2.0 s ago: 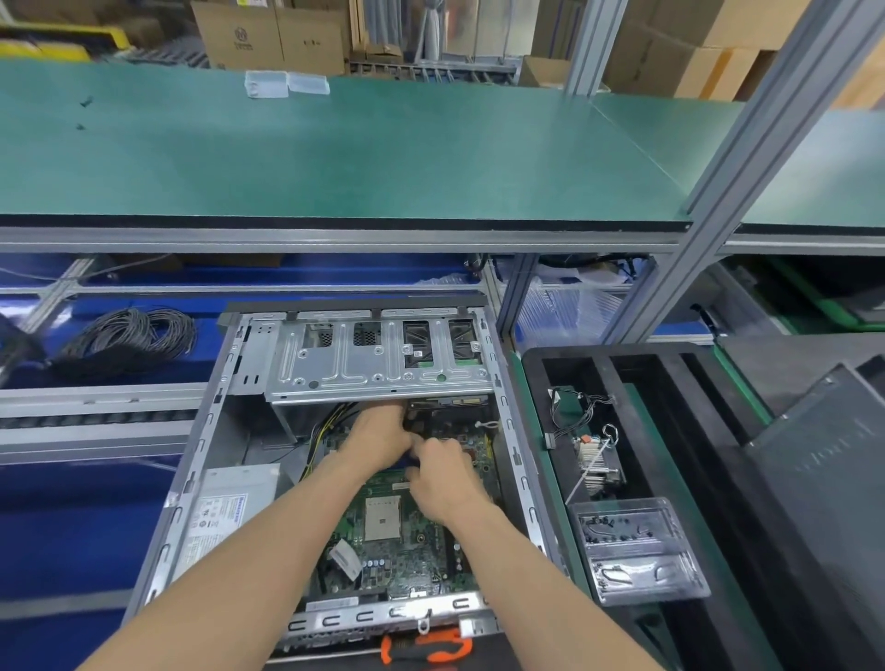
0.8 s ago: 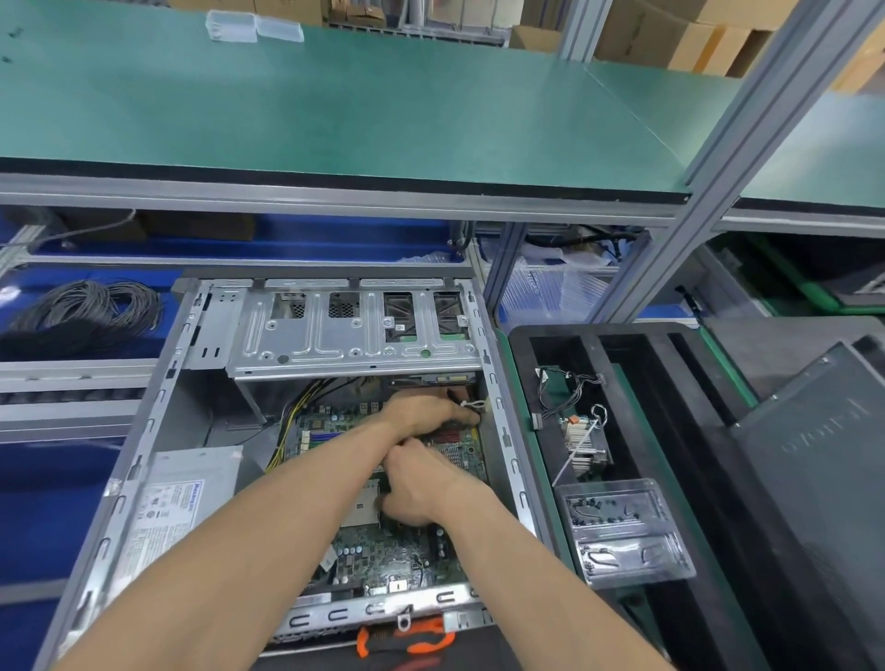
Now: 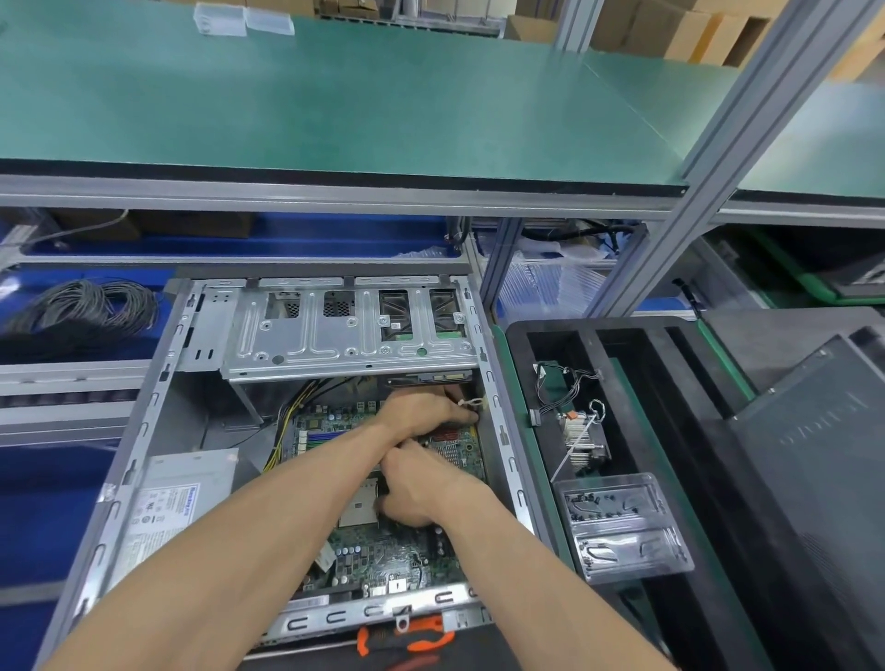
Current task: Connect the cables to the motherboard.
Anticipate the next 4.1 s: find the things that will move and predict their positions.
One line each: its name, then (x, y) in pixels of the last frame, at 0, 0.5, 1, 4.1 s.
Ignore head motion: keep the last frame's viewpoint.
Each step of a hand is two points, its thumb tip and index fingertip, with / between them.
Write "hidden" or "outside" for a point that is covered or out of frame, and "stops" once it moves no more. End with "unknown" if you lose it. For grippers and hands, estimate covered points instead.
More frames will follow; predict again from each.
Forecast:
left hand: (478, 413)/(459, 416) (481, 411)/(465, 415) (463, 411)/(434, 412) (506, 558)/(485, 534)
right hand: (392, 494)/(389, 458) (392, 493)/(389, 460) (392, 492)/(397, 472) (470, 427)/(454, 348)

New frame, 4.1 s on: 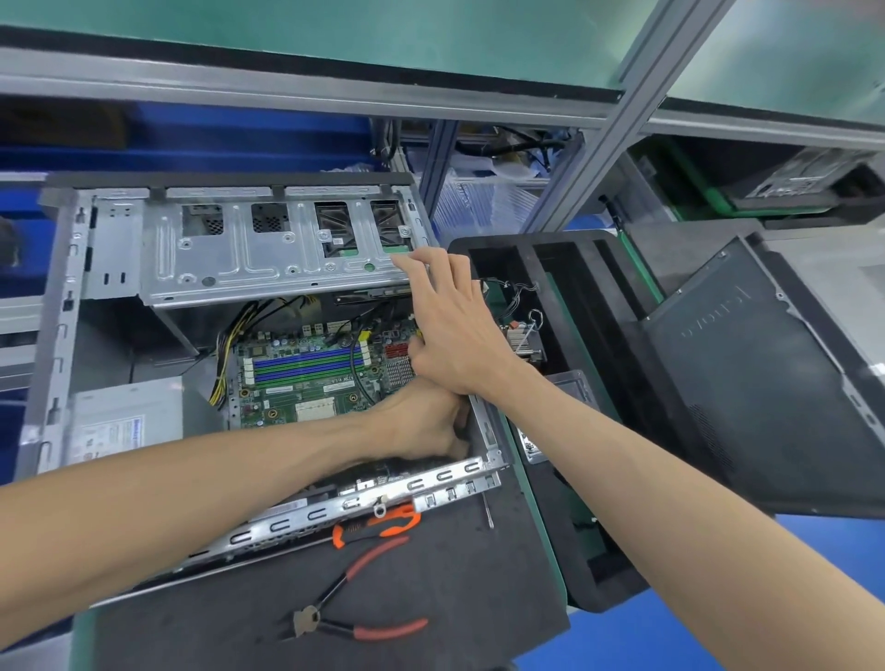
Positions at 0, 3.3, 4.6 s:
left hand: (462, 451)/(442, 433) (386, 440)/(366, 429) (279, 471)/(292, 482)

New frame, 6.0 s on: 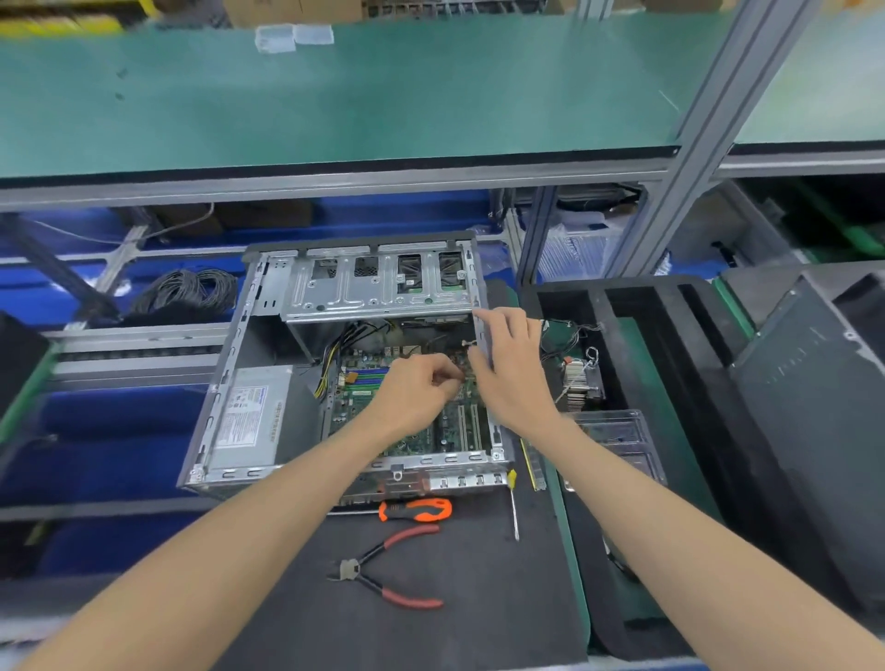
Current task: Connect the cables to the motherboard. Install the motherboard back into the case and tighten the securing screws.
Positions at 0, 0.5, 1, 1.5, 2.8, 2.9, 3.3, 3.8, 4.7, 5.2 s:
long screwdriver with orange and black handle: (404, 510) (404, 510) (404, 510) (411, 522) (443, 323) (439, 285) (405, 200) (352, 148) (302, 186) (285, 174)
left hand: (456, 379)/(463, 378) (395, 418)/(364, 452) (373, 425)/(338, 471) (371, 424)/(336, 469) (356, 412)/(363, 436) (355, 391)/(365, 414) (359, 335)/(376, 340) (304, 359)/(312, 364) (310, 372)/(328, 369) (307, 366)/(321, 359)
right hand: (479, 348)/(478, 314) (455, 440)/(447, 420) (404, 542)/(390, 533) (390, 540)/(389, 535) (451, 373)/(423, 344) (401, 379)/(402, 368) (362, 316)/(354, 331) (330, 248)/(321, 264) (308, 264)/(311, 277) (302, 255)/(306, 270)

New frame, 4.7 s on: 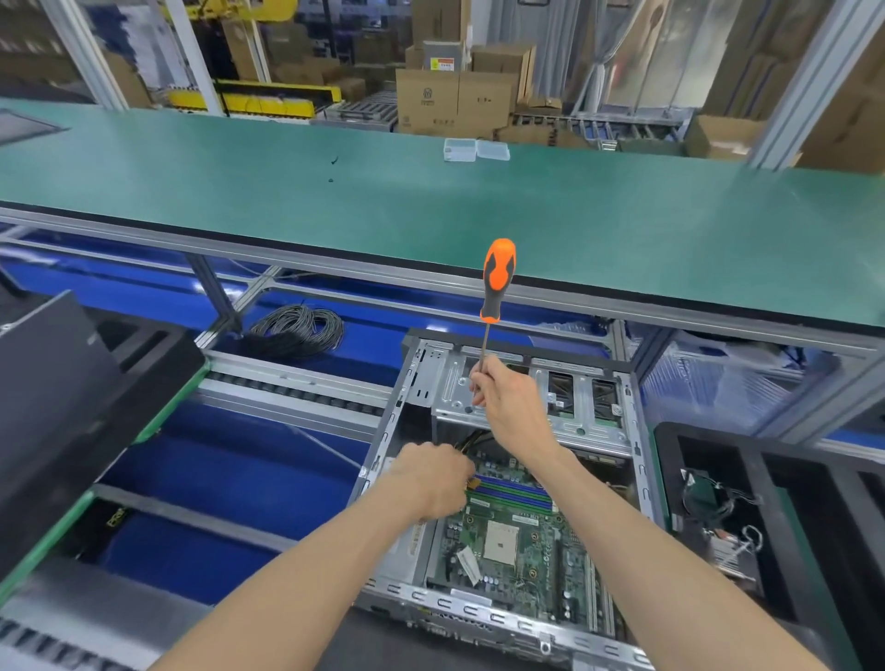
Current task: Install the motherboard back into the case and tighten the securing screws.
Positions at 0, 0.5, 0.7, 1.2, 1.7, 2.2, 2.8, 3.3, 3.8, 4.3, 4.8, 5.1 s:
long screwdriver with orange and black handle: (492, 300) (482, 287) (480, 301) (475, 326) (473, 337) (476, 338) stops
left hand: (451, 478)/(463, 474) (441, 464)/(448, 454) (437, 466)/(447, 447) (430, 475)/(455, 445) (429, 477)/(457, 446) (429, 473)/(456, 444) (432, 470)/(457, 442) (458, 445)/(451, 465) (518, 284)/(508, 308) (522, 299)/(491, 310) (486, 285)/(491, 320) (501, 288)/(493, 321)
right hand: (480, 372)/(478, 385) (477, 364)/(476, 378) (477, 372)/(476, 388) (476, 383)/(472, 400) (470, 391)/(469, 403) (472, 392)/(471, 407) (468, 395)/(474, 406) (470, 397)/(477, 408) (474, 402)/(486, 415) (473, 366)/(480, 341) (477, 360)/(478, 371) (488, 365)/(486, 366)

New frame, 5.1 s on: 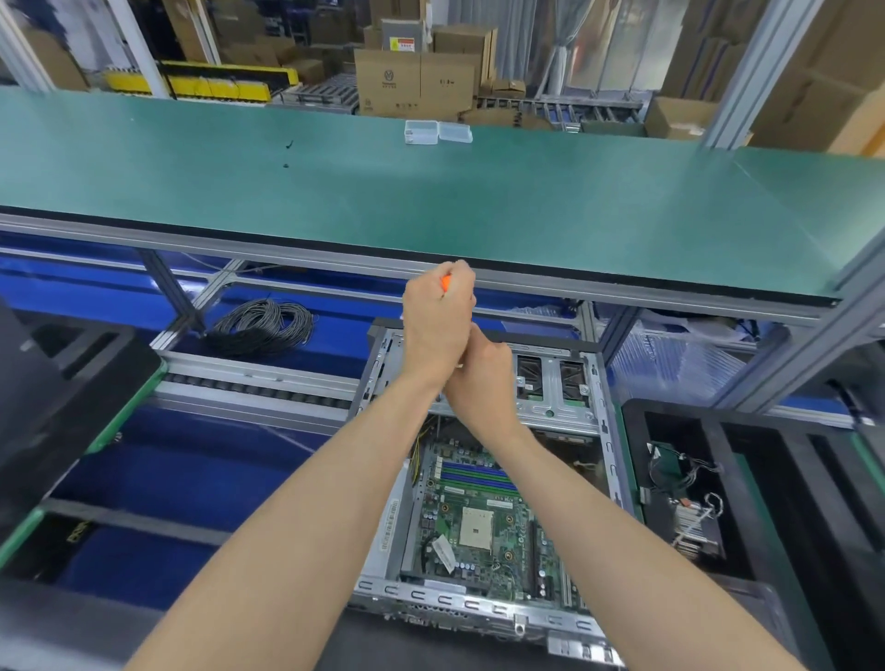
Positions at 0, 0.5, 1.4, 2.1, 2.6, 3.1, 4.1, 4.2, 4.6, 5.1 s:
left hand: (463, 272)/(455, 307) (450, 264)/(462, 294) (452, 336)/(451, 325) (460, 344)/(444, 334) (458, 340)/(452, 334) (458, 348)/(457, 339) (453, 339)/(465, 328) (450, 341)/(460, 329) (455, 341)/(457, 330) (459, 346)/(449, 331)
right hand: (454, 352)/(452, 352) (433, 316)/(449, 290) (425, 304)/(424, 303) (424, 305)/(434, 286) (425, 310)/(434, 306) (436, 314)/(431, 300) (447, 318)/(428, 303) (442, 320)/(429, 305) (437, 313)/(430, 293) (433, 305)/(431, 295)

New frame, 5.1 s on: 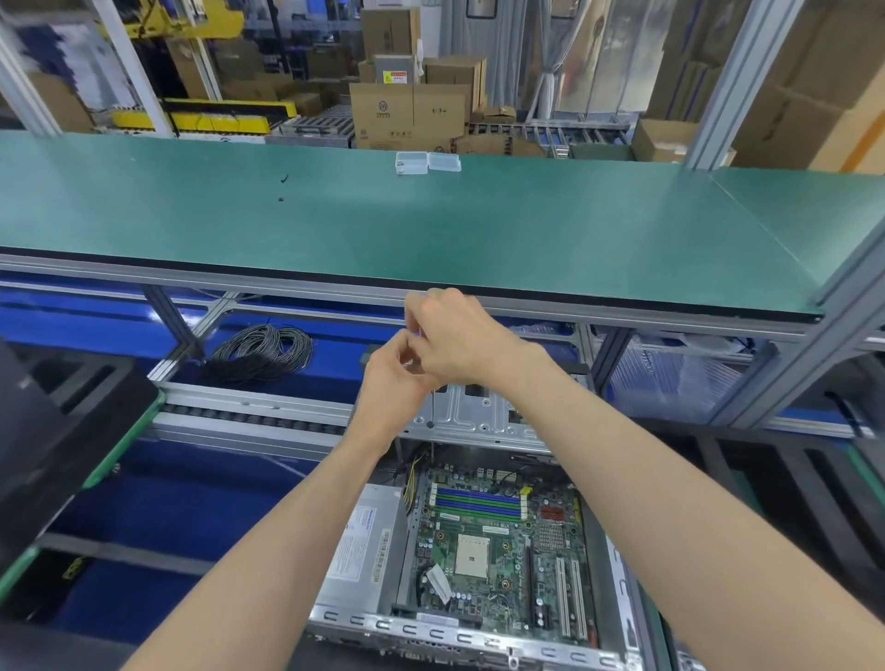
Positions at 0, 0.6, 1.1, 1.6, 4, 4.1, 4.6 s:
long screwdriver with orange and black handle: (427, 346) (429, 345) (424, 338) (429, 342) (408, 360) (414, 355) (488, 291)
left hand: (446, 375)/(436, 360) (446, 376)/(443, 360) (438, 373)/(423, 364) (445, 377)/(435, 371) (430, 463)/(426, 465) (419, 470)/(420, 473) (423, 468)/(429, 476)
right hand: (419, 336)/(417, 326) (424, 337)/(419, 325) (408, 342)/(427, 325) (408, 351)/(434, 353) (392, 365)/(413, 363) (398, 358)/(419, 360) (462, 282)/(479, 300)

